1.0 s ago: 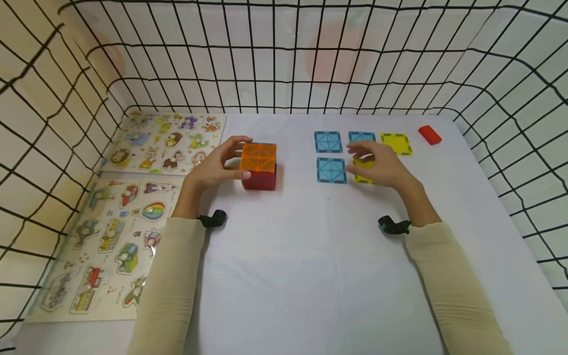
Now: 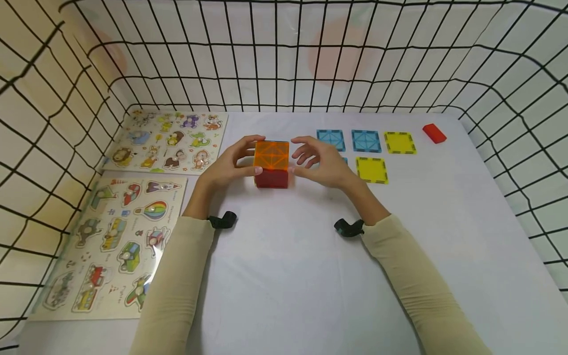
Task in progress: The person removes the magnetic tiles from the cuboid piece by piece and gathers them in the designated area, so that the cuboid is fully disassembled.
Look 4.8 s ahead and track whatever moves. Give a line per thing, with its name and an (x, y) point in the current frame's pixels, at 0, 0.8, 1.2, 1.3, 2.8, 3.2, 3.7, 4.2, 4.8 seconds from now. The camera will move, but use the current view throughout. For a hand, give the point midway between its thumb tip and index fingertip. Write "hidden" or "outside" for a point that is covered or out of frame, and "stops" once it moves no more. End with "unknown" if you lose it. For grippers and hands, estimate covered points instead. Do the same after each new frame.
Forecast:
orange square magnetic tile: (272, 155) (271, 155) (272, 156) (275, 156) (354, 160) (384, 163) (403, 166) (412, 171) (411, 172)
right hand: (295, 156) (284, 156) (287, 157) (289, 157) (366, 160) (394, 163) (414, 165) (421, 170) (420, 170)

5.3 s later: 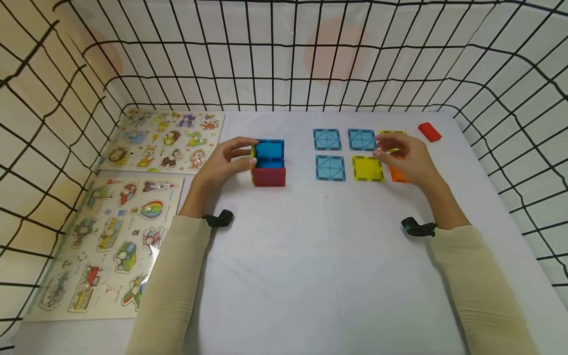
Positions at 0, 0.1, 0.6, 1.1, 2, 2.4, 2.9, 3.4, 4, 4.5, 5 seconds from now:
red square magnetic tile: (269, 177) (269, 177) (269, 177) (269, 177) (269, 177) (270, 177) (271, 177) (275, 175) (303, 177) (324, 187) (330, 193)
right hand: (378, 147) (364, 148) (309, 159) (285, 168) (273, 170) (271, 172) (274, 173) (281, 171) (310, 169) (329, 177) (331, 192)

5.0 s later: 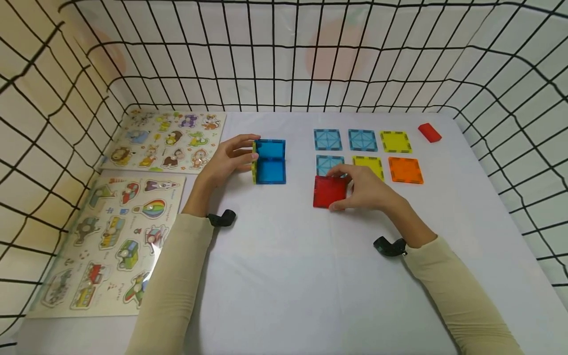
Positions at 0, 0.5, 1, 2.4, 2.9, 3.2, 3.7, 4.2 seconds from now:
dark blue square magnetic tile: (271, 149) (271, 149) (271, 149) (271, 149) (270, 151) (271, 151) (274, 149) (289, 144)
right hand: (332, 192) (334, 201) (333, 173) (287, 145) (281, 145) (279, 146) (284, 145) (303, 141)

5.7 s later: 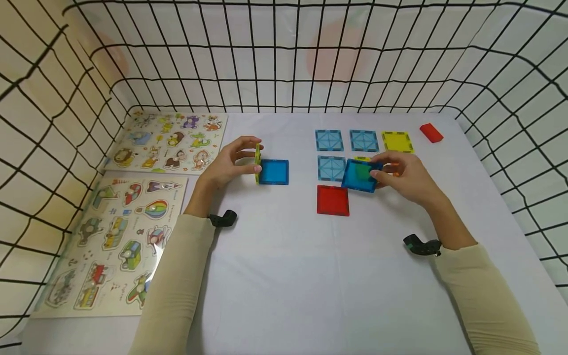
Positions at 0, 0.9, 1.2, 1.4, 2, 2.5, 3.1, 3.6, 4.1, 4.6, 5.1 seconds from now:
dark blue square magnetic tile: (361, 176) (377, 193) (377, 201) stops
right hand: (374, 168) (387, 186) (383, 192) (382, 194) (375, 179) (341, 170) (307, 167) (295, 169) (284, 170) (278, 172) (279, 174)

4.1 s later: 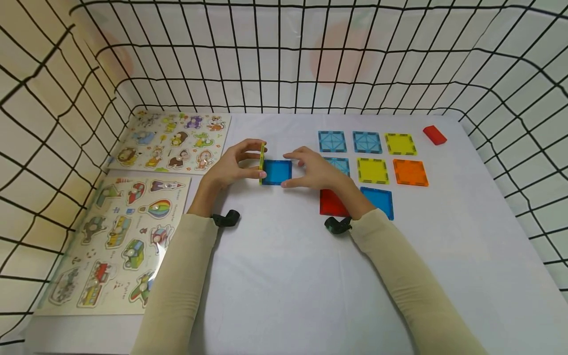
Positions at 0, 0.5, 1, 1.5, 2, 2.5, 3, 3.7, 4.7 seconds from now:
dark blue square magnetic tile: (278, 173) (277, 172) (280, 173) (293, 167) (331, 168) (366, 175) (405, 184) (418, 205) (416, 204)
yellow square magnetic tile: (262, 163) (262, 162) (262, 163) (262, 162) (263, 161) (262, 162) (267, 161) (290, 173) (345, 247)
left hand: (269, 158) (269, 160) (270, 160) (268, 162) (267, 166) (268, 166) (275, 162) (300, 175) (353, 248)
right hand: (286, 171) (281, 172) (282, 174) (295, 168) (331, 169) (367, 176) (404, 185) (416, 204) (416, 204)

